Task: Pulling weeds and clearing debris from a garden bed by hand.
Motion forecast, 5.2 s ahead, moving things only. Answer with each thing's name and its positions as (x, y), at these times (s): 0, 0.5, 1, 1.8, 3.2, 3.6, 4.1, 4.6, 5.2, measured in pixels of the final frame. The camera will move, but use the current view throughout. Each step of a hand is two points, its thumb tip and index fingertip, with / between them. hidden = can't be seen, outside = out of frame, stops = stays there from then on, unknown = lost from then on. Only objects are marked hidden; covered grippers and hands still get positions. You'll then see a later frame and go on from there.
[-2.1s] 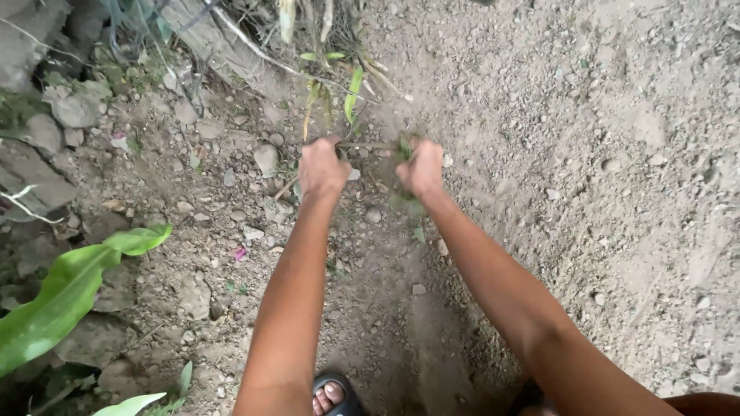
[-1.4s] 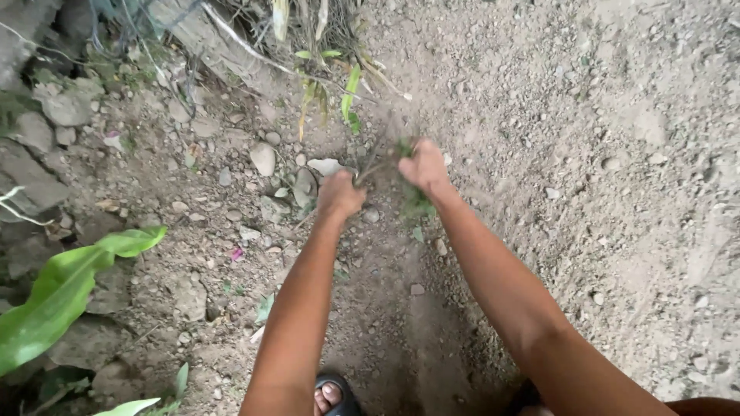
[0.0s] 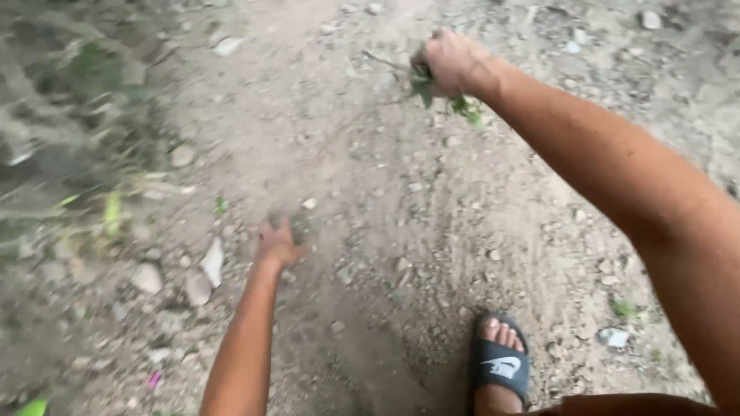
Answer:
bunch of green weeds: (437, 88) (422, 167) (410, 195) (450, 113) (447, 72) (433, 116) (433, 116) (430, 115) (448, 116)
long thin brown twig: (376, 106) (360, 128) (381, 99) (413, 55) outside (482, 100) (456, 80) (430, 59) (430, 46)
left hand: (316, 248)/(284, 217) (388, 270)/(337, 218) (380, 278)/(329, 222) (387, 275)/(335, 223) (389, 272)/(336, 218) stops
right hand: (429, 90)/(426, 77) (443, 107)/(447, 107) (411, 209)/(399, 181) (451, 98)/(450, 91) outside (494, 145)/(500, 138) (498, 119)/(499, 120) (445, 83)/(440, 72) (452, 97)/(443, 93)

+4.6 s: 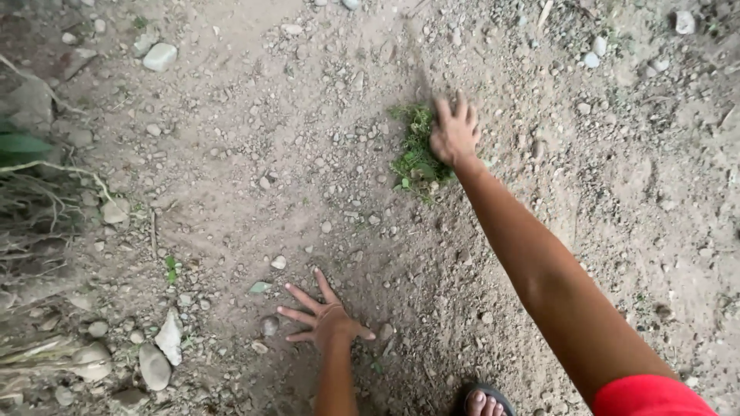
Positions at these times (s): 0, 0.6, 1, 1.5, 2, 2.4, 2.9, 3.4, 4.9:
bunch of green weeds: (421, 150) (444, 161) (394, 165) (404, 169) (422, 84) (430, 170) (437, 211) (435, 165) (364, 163)
long thin brown twig: (423, 75) (425, 62) (426, 52) (321, 149) (412, 107) (499, 66) stops
left hand: (373, 337)/(312, 273) (373, 339)/(311, 274) (370, 340)/(311, 274) (370, 338)/(312, 271) (371, 336)/(312, 270) (372, 335)/(312, 270) (369, 338)/(311, 271) (371, 337)/(312, 271) (377, 328)/(293, 305)
right hand: (441, 117)/(436, 100) (450, 143)/(439, 137) (378, 102)/(407, 78) (386, 216)/(353, 184) (397, 97)/(413, 78) (396, 213)/(402, 174) (447, 232)/(428, 211) (429, 181)/(433, 157) (340, 181)/(331, 147)

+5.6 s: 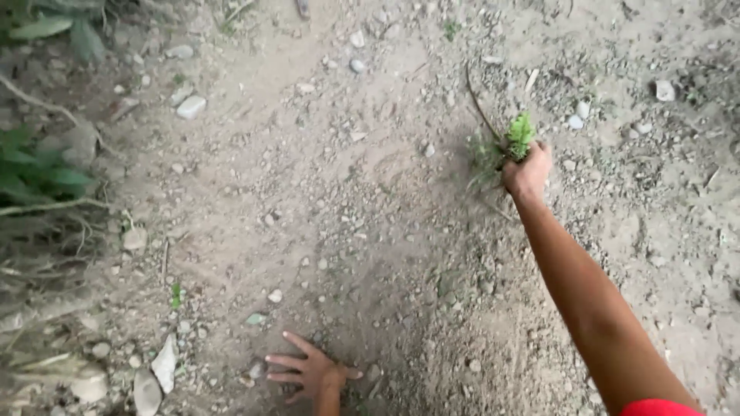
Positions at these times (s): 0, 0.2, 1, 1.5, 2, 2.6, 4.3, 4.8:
bunch of green weeds: (506, 148) (493, 157) (462, 205) (456, 207) (567, 17) (610, 4) hidden hidden
long thin brown twig: (482, 112) (486, 122) (416, 192) (425, 167) outside hidden hidden hidden
left hand: (362, 370)/(282, 338) (364, 373)/(283, 338) (327, 217)/(314, 194) (395, 161)/(391, 110) (393, 168)/(393, 114) (369, 90)/(366, 83) outside outside
right hand: (497, 156)/(508, 148) (461, 163)/(479, 139) (456, 227)/(455, 210) (456, 219)/(445, 206) (560, 20)/(553, 16) (601, 17)/(605, 9) unknown

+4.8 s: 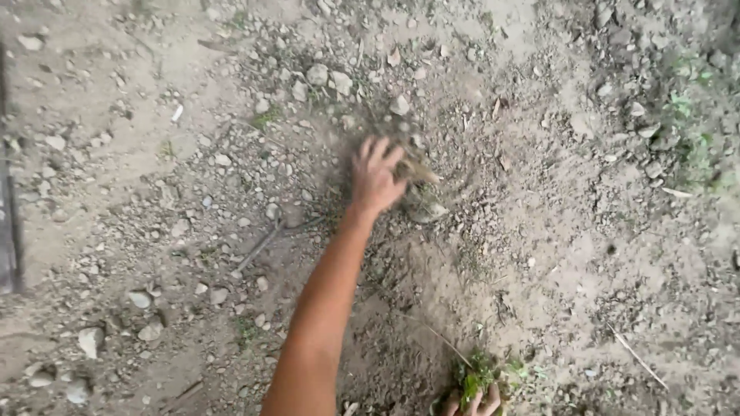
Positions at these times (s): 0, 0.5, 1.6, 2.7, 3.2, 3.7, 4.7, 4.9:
clump of dry grass and debris: (399, 171) (443, 250) (281, 145) (336, 181) (343, 319) (211, 252) (221, 319) (290, 331)
left hand: (409, 178)/(404, 150) (444, 241)/(445, 227) (288, 165)/(278, 123) (359, 192)/(363, 172) (328, 315)/(379, 316) (226, 232)/(206, 240) (246, 293)/(221, 268) (339, 334)/(309, 306)

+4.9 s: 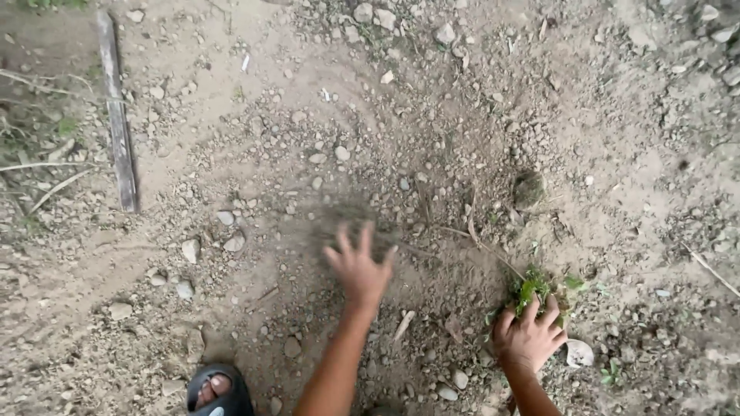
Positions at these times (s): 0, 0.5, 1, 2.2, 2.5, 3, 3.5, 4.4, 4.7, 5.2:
bunch of green weeds: (533, 292) (531, 295) (531, 297) (537, 292) (457, 173) (460, 186) stops
clump of dry grass and debris: (353, 233) (388, 201) (450, 258) (363, 192) (337, 127) (372, 2) outside (385, 101) outside (326, 33)
long thin brown twig: (499, 257) (497, 261) (504, 247) (512, 244) (436, 120) (431, 125) (433, 131) (431, 151) (424, 134) (426, 136)
left hand: (396, 247)/(367, 220) (396, 213)/(387, 181) (467, 293)/(472, 260) (357, 213)/(350, 180) (337, 145)/(324, 108) (396, 18)/outside outside (374, 112)/(392, 98) outside outside
right hand: (513, 309)/(536, 298) (509, 309)/(531, 299) (511, 308)/(532, 301) (517, 300)/(547, 296) (440, 194)/(456, 158) (430, 196)/(453, 177) stops

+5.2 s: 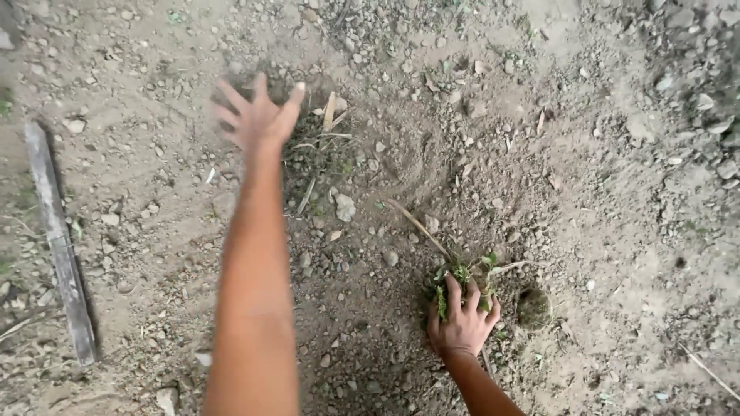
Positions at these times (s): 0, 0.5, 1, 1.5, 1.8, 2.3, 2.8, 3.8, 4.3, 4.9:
bunch of green weeds: (462, 287) (465, 284) (462, 285) (463, 282) (465, 280) (466, 278) (467, 277) (461, 270) (198, 221) (218, 56)
clump of dry grass and debris: (310, 150) (299, 177) (277, 179) (236, 241) (186, 208) (252, 225) (227, 237) (236, 273) (176, 210) (144, 51)
long thin brown twig: (421, 229) (423, 222) (426, 223) (429, 224) (428, 222) (432, 219) (432, 216) (431, 211) (185, 118) hidden
left hand: (302, 82)/(259, 69) (310, 193)/(295, 164) (297, 161)/(274, 144) (247, 250)/(258, 239) (189, 190)/(176, 205) (270, 224)/(259, 204) (185, 182)/(166, 169) (252, 295)/(252, 262) (191, 210)/(179, 217) (148, 19)/(166, 69)
right hand: (431, 300)/(452, 275) (436, 294)/(455, 273) (436, 294)/(456, 274) (437, 294)/(456, 272) (438, 290)/(455, 270) (442, 290)/(460, 269) (444, 289)/(462, 269) (437, 294)/(455, 268) (161, 236)/(201, 185) (196, 44)/(224, 55)

